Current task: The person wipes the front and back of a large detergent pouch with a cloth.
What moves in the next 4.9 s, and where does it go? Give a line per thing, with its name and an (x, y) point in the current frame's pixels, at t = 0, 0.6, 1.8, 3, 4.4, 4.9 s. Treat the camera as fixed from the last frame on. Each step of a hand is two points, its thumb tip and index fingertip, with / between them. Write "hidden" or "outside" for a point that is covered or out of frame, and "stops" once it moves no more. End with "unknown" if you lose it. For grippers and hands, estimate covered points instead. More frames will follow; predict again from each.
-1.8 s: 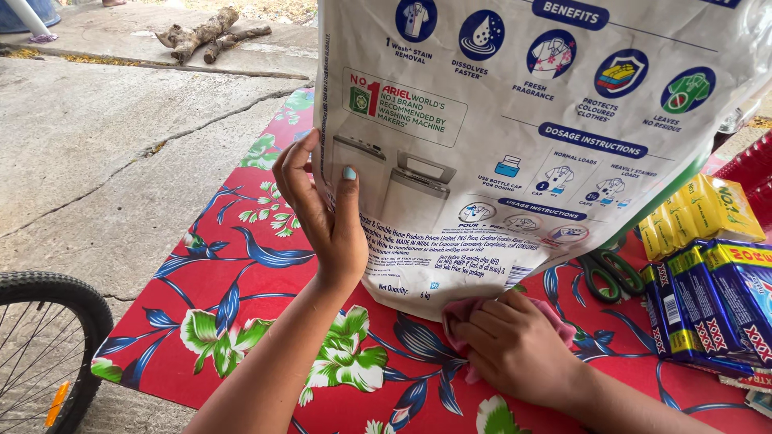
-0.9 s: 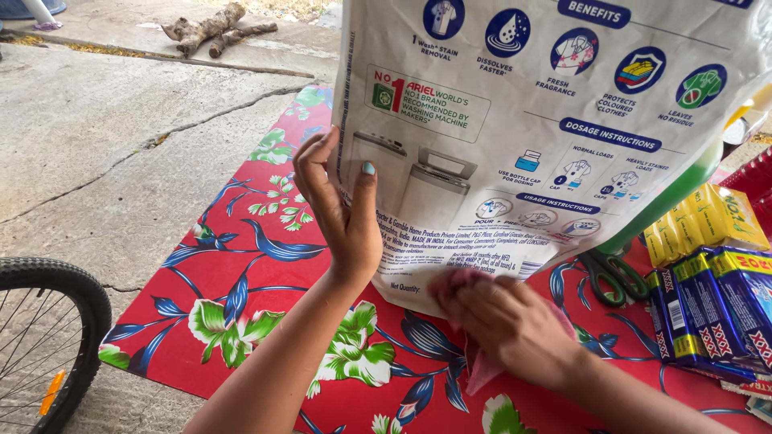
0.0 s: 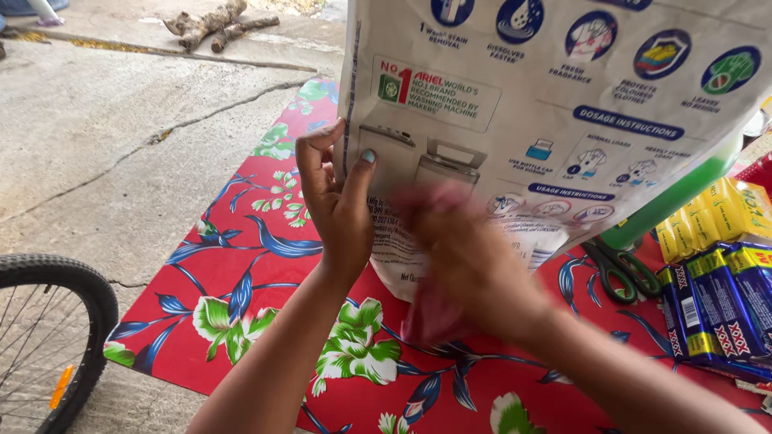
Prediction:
pink cloth: (437, 271) (481, 233) (521, 287) (517, 295) (416, 204) (635, 145)
left hand: (367, 157)/(342, 129) (362, 161)/(346, 137) (371, 161)/(375, 159) (369, 158)/(373, 161) (357, 160)/(329, 117) (357, 162)/(330, 119)
right hand: (443, 278)/(418, 227) (440, 253)/(419, 217) (422, 286)/(399, 249) (412, 285)/(387, 248) (427, 246)/(398, 216) (628, 162)/(624, 109)

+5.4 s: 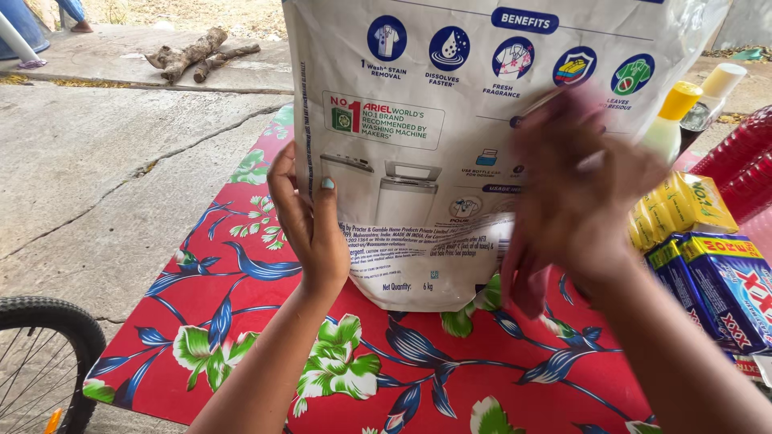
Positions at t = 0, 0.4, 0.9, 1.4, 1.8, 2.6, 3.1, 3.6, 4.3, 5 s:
large Ariel detergent pouch: (470, 127) (470, 129) (479, 132) (499, 143) (396, 171) (458, 159) (466, 154) (465, 153) (459, 148) (457, 158)
pink cloth: (543, 193) (599, 208) (578, 251) (530, 367) (388, 377) (517, 248) (471, 322) (475, 334) (459, 276) (474, 190)
left hand: (327, 184)/(298, 146) (327, 182)/(296, 145) (337, 168)/(290, 130) (532, 349)/(440, 200) (330, 286)/(336, 255) (322, 218)/(371, 189) (321, 181)/(371, 175) (320, 174)/(369, 167) (307, 176)/(368, 180) (292, 192)/(371, 172)
right hand: (540, 175)/(529, 138) (643, 126)/(699, 67) (625, 142)/(650, 103) (568, 287)/(581, 210) (380, 363)/(354, 326) (553, 204)/(531, 182) (414, 333)/(387, 307) (402, 368)/(377, 352) (379, 289)/(357, 235) (424, 172)/(484, 48)

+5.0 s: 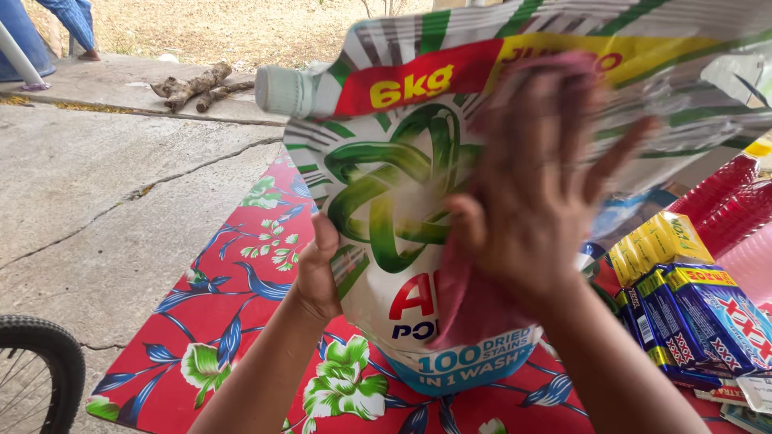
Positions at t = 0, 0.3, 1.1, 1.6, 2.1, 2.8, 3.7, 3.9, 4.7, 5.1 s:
large Ariel detergent pouch: (470, 187) (477, 189) (480, 187) (486, 190) (483, 187) (483, 187) (483, 199) (477, 199) (480, 177) (464, 175)
pink cloth: (495, 217) (552, 232) (518, 346) (526, 356) (528, 353) (524, 345) (541, 331) (538, 336) (501, 310) (451, 165)
left hand: (316, 215)/(387, 197) (318, 208)/(382, 193) (318, 202)/(384, 190) (333, 202)/(395, 189) (340, 211)/(386, 201) (398, 337)/(404, 290) (402, 308)/(399, 290) (397, 308)/(397, 287) (389, 328)/(397, 295) (388, 335)/(394, 314)
right hand: (451, 199)/(503, 92) (527, 224)/(583, 122) (443, 377)/(411, 343) (439, 383)/(419, 350) (447, 373)/(427, 353) (448, 366)/(428, 343) (469, 350)/(454, 331) (459, 366)/(437, 342) (431, 359)/(397, 328) (414, 198)/(439, 118)

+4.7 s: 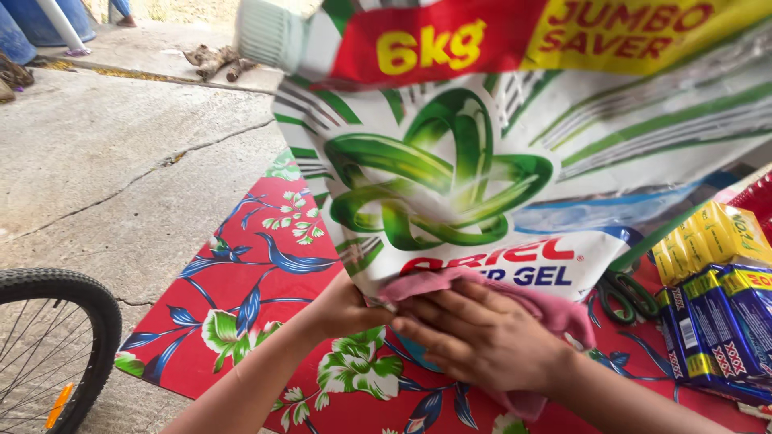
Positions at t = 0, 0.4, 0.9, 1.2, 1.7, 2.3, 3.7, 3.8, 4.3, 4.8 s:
large Ariel detergent pouch: (507, 163) (487, 160) (505, 155) (499, 162) (499, 158) (500, 173) (476, 171) (481, 162) (488, 164) (495, 161)
pink cloth: (519, 307) (476, 148) (409, 280) (563, 234) (435, 346) (436, 372) (562, 323) (563, 327) (585, 324) (573, 283)
left hand: (400, 315)/(409, 282) (399, 323)/(406, 302) (400, 320)/(414, 287) (410, 322)/(412, 310) (399, 327)/(413, 270) (391, 314)/(413, 288) (373, 305)/(378, 285) (377, 304)/(378, 280) (542, 342)/(528, 278) (522, 232)/(535, 248)
right hand: (442, 351)/(408, 318) (433, 184)/(465, 95) (397, 266)/(381, 220) (616, 151)/(678, 76) (413, 321)/(386, 281) (428, 370)/(391, 339) (564, 283)/(646, 227) (560, 279)/(653, 225) (558, 270)/(644, 227) (645, 284)/(658, 228)

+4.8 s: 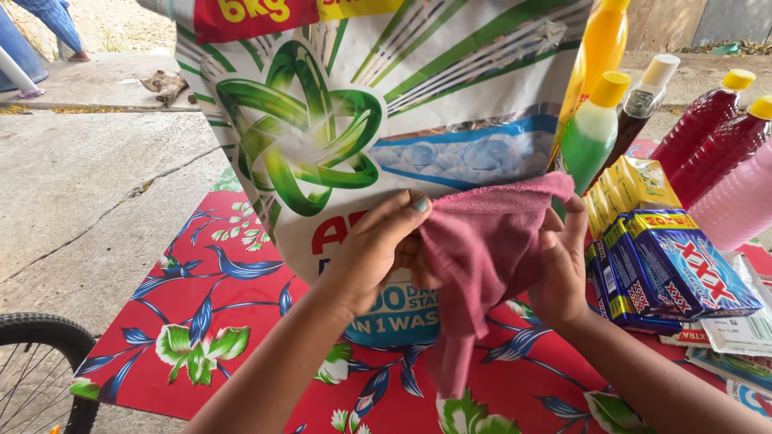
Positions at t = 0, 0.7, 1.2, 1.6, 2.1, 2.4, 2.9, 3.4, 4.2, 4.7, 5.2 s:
large Ariel detergent pouch: (386, 145) (380, 147) (390, 151) (378, 155) (398, 169) (426, 162) (443, 169) (438, 155) (462, 161) (467, 162) (466, 170)
pink cloth: (480, 247) (492, 222) (439, 180) (475, 217) (406, 162) (494, 229) (363, 150) (501, 221) (492, 221) (319, 125) (333, 152)
left hand: (420, 205)/(437, 219) (491, 290)/(510, 240) (455, 249)/(446, 196) (480, 286)/(492, 234) (428, 231)/(417, 176) (492, 311)/(499, 256) (407, 219)/(378, 160) (500, 301)/(501, 237) (474, 296)/(490, 240) (359, 194)/(330, 131) (368, 212)/(347, 161)
right hand: (546, 238)/(557, 187) (567, 208)/(483, 207) (504, 233)/(479, 216) (510, 241)/(474, 222) (521, 239)/(482, 221) (541, 231)/(504, 215) (554, 223)/(491, 231) (567, 230)/(500, 219) (563, 254)/(514, 201) (560, 258)/(565, 249) (545, 277)/(545, 266)

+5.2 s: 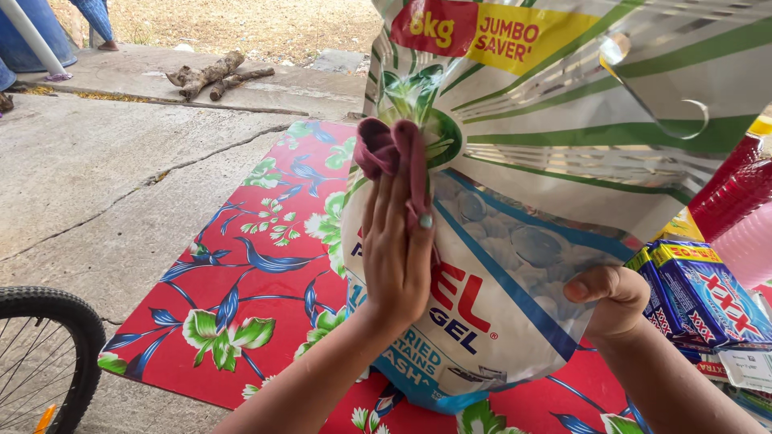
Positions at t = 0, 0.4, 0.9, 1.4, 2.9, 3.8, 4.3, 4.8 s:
large Ariel detergent pouch: (519, 187) (517, 185) (511, 179) (502, 178) (504, 176) (500, 172) (454, 162) (439, 158)
pink cloth: (394, 157) (436, 190) (586, 311) (524, 240) (550, 254) (540, 329) (529, 254) (463, 204)
left hand: (423, 218)/(405, 166) (453, 249)/(450, 199) (555, 368)/(566, 334) (524, 310)/(524, 247) (533, 320)/(553, 276) (513, 355)/(504, 343) (513, 316)/(533, 266) (434, 229)/(436, 181)
right hand: (579, 300)/(580, 289) (591, 293)/(569, 228) (620, 260)/(566, 224) (634, 236)/(552, 198) (639, 218)/(547, 202) (631, 218)/(567, 188) (567, 208)/(575, 160) (571, 171)/(637, 108)

